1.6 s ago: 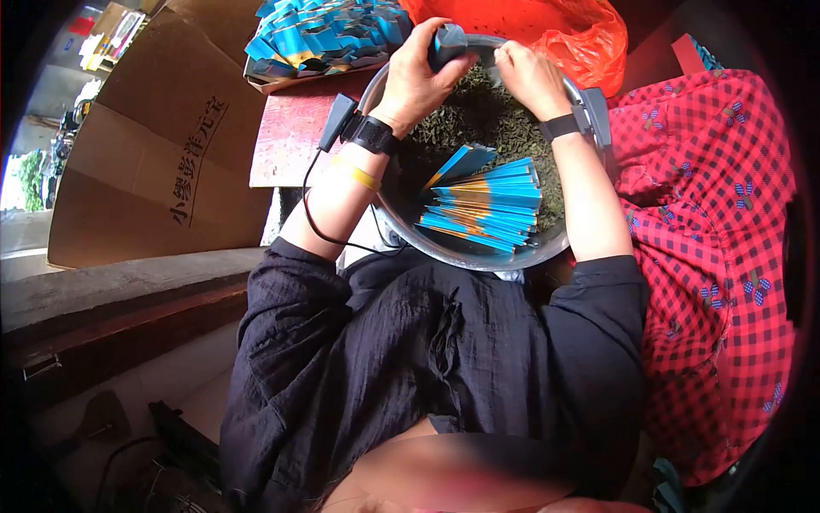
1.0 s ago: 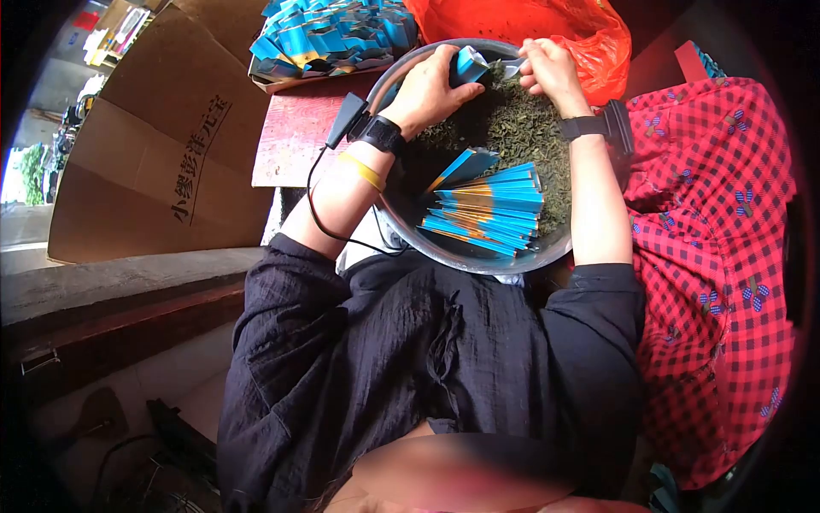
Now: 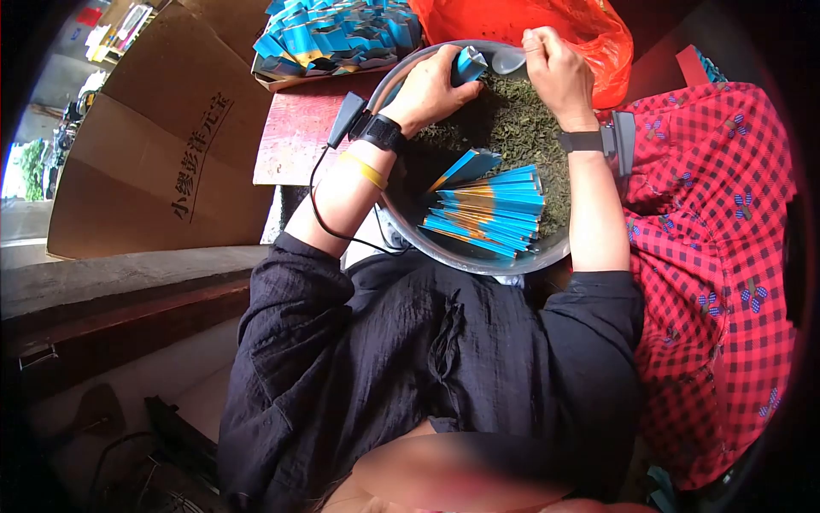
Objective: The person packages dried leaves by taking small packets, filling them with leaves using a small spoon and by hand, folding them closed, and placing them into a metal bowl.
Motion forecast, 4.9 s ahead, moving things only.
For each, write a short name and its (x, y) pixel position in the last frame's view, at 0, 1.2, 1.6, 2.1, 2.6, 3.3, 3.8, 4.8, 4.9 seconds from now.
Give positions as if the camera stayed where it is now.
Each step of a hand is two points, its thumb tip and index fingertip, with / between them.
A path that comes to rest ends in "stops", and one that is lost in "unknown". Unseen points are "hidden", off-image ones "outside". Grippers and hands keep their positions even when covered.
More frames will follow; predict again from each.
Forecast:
small clear plastic spoon: (509, 60) hidden (479, 63) hidden hidden hidden (491, 101) hidden hidden
blue tea packet: (468, 65) (467, 73) (469, 76) (456, 49) (486, 49) (498, 55) (322, 56) hidden hidden
left hand: (478, 85)/(463, 49) (480, 94)/(468, 58) (480, 98)/(469, 60) (475, 68)/(447, 35) (470, 56)/(469, 48) (471, 66)/(473, 48) (318, 75)/(318, 66) (376, 39)/(377, 24) (436, 93)/(444, 88)
right hand: (530, 32)/(533, 34) (483, 52)/(487, 49) (491, 51)/(492, 51) (495, 70)/(498, 60) (482, 67)/(490, 62) (506, 47)/(508, 39) (504, 42)/(499, 29) (473, 108)/(472, 107) (469, 130)/(468, 127)

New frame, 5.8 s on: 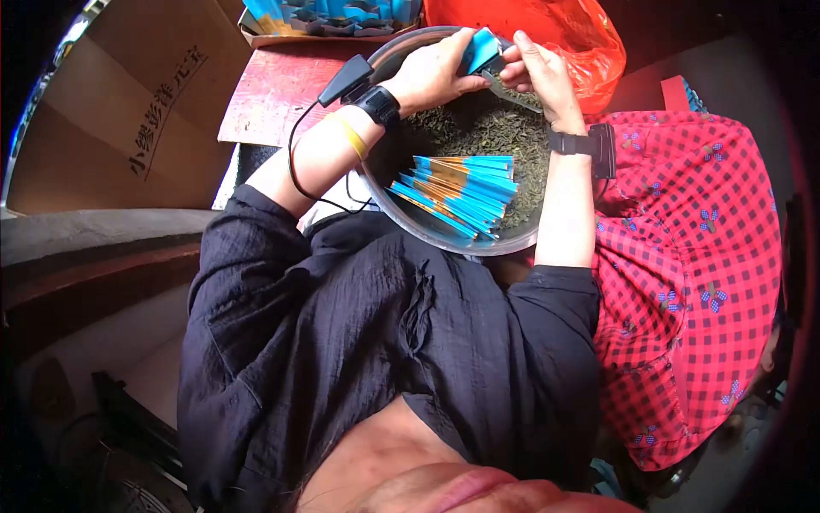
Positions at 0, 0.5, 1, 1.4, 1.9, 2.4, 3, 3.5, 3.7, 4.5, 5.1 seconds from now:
small clear plastic spoon: hidden hidden hidden hidden (496, 83) (491, 72) (497, 70) (491, 68) (501, 68) (500, 57) (500, 48)
blue tea packet: (479, 53) (476, 66) (470, 72) (474, 85) (471, 74) (462, 57) (461, 56) (462, 55) (462, 54) (465, 54) (463, 62)
left hand: (485, 84)/(476, 31) (485, 97)/(478, 37) (479, 107)/(478, 47) (475, 111)/(477, 65) (478, 102)/(471, 63) (480, 77)/(463, 48) (479, 78)/(461, 48) (479, 76)/(461, 47) (479, 77)/(461, 48) (479, 77)/(456, 52) (478, 85)/(459, 54)
right hand: (517, 38)/(505, 54) (492, 62)/(481, 67) (485, 66)/(473, 75) (473, 85)/(468, 89) (495, 64)/(501, 76) (503, 92)/(506, 87) (511, 75)/(513, 76) (501, 63)/(501, 59) (517, 55)/(521, 54) (497, 61)/(493, 70) (538, 39)/(525, 42)

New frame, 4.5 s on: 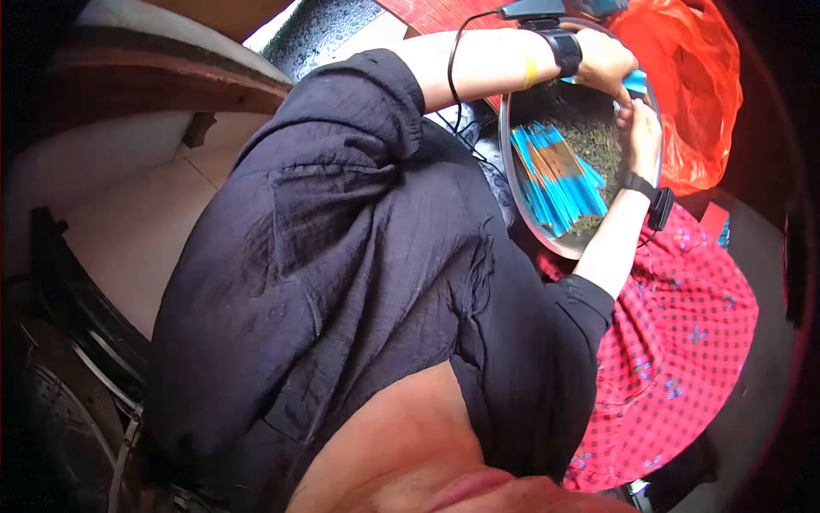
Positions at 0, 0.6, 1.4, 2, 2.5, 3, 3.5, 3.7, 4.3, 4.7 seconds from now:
small clear plastic spoon: (643, 103) (651, 100) (616, 111) (653, 104) (653, 106) (622, 103) (646, 104) (637, 104) (612, 104) (637, 112)
right hand: (635, 100)/(624, 102) (684, 124)/(672, 115) (633, 105)/(630, 109) (688, 125)/(674, 120) (683, 122)/(676, 119) (645, 102)/(634, 104) (679, 115)/(669, 112) (652, 95)/(653, 97) (634, 98)/(626, 100) (679, 122)/(664, 117)

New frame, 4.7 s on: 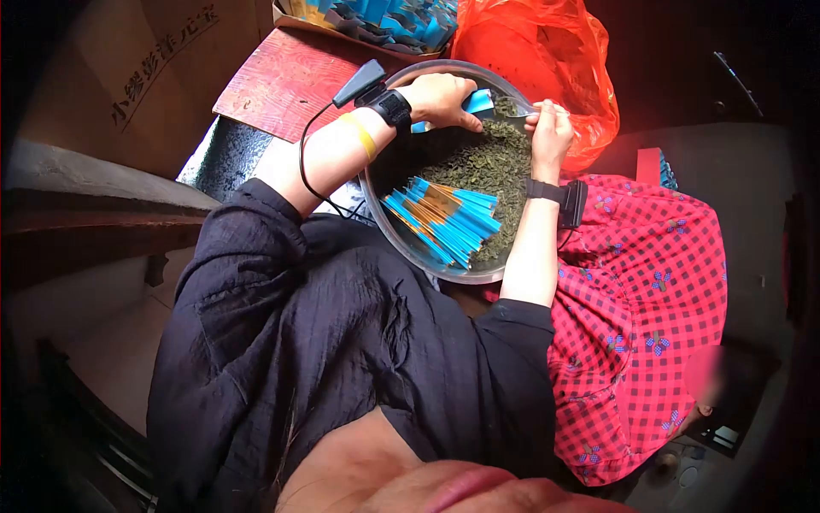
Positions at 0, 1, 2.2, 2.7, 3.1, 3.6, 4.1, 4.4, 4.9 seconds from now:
small clear plastic spoon: (510, 115) hidden (496, 132) (496, 132) (496, 132) (496, 132) (496, 132) hidden hidden
blue tea packet: (475, 103) (488, 95) (500, 68) outside outside hidden hidden hidden hidden
blue tea packet: hidden hidden hidden hidden hidden (479, 199) (494, 204) (479, 222) (482, 212)
left hand: (479, 130)/(462, 98) (487, 110)/(492, 74) (484, 60)/(480, 51) outside (301, 4)/outside (461, 156)/(464, 152) (479, 198)/(474, 195) (470, 216)/(463, 213) (467, 200)/(472, 200)
right hand: (546, 101)/(531, 105) (485, 106)/(491, 97) (537, 91)/(551, 75) (532, 94)/(538, 76) (526, 94)/(531, 78) (502, 102)/(500, 90) (501, 101)/(497, 92) (465, 119)/(464, 109) (465, 128)/(469, 114)

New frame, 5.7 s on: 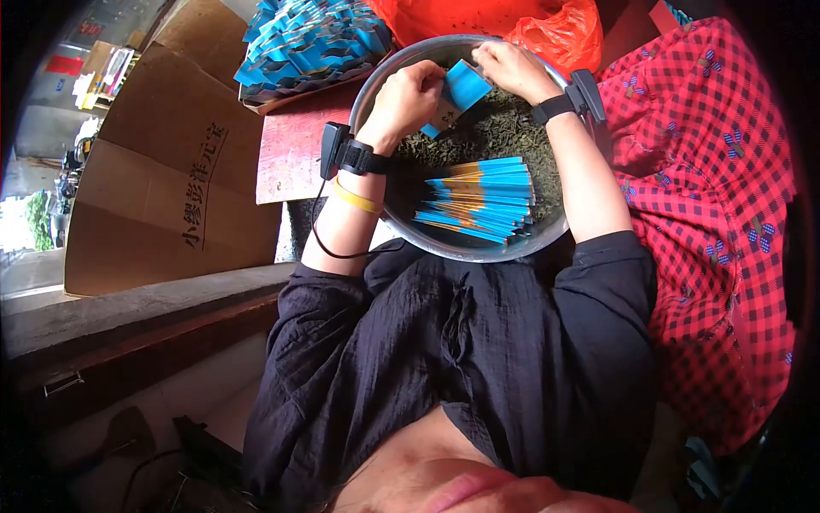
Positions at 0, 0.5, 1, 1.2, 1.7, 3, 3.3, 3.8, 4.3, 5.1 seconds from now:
small clear plastic spoon: hidden (489, 49) (474, 52) (471, 54) (456, 55) (469, 68) (472, 47) (456, 55) (475, 51) (472, 71)
blue tea packet: (456, 94) (447, 92) (451, 79) (454, 78) (446, 72) stops
left hand: (438, 82)/(439, 76) (426, 77)/(427, 72) (452, 75)/(442, 61) (469, 96)/(449, 55) (460, 91)/(443, 58) (454, 94)/(436, 73) unknown
right hand: (475, 53)/(480, 57) (512, 10)/(503, 27) (487, 18)/(478, 37) (486, 19)/(480, 36) (464, 32)/(469, 30) (469, 43)/(467, 57) (503, 15)/(495, 25) (466, 35)/(469, 32) (487, 24)/(490, 25) (476, 43)/(476, 57)

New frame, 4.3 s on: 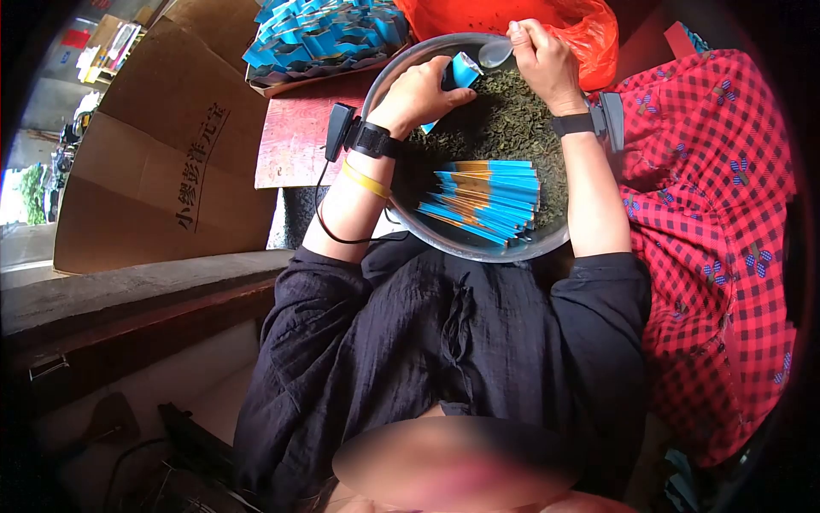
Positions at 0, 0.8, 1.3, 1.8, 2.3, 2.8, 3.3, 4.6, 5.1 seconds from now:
small clear plastic spoon: (496, 53) (488, 72) (480, 59) (477, 57) (473, 60) (479, 58) (505, 61) hidden hidden
blue tea packet: (461, 73) (459, 74) (457, 76) (460, 75) (462, 74) (459, 74) (455, 65) (475, 75) (474, 56)
left hand: (472, 95)/(450, 72) (467, 93)/(450, 73) (468, 94)/(451, 74) (471, 97)/(448, 73) (470, 99)/(447, 72) (470, 96)/(448, 67) (468, 90)/(445, 67) (460, 62)/(459, 61) (458, 54)/(462, 48)
right hand: (511, 27)/(513, 29) (495, 44)/(493, 58) (491, 33)/(496, 38) (489, 35)/(492, 39) (480, 40)/(482, 45) (494, 32)/(494, 41) (521, 27)/(523, 40) (475, 95)/(482, 94) (477, 58)/(480, 46)

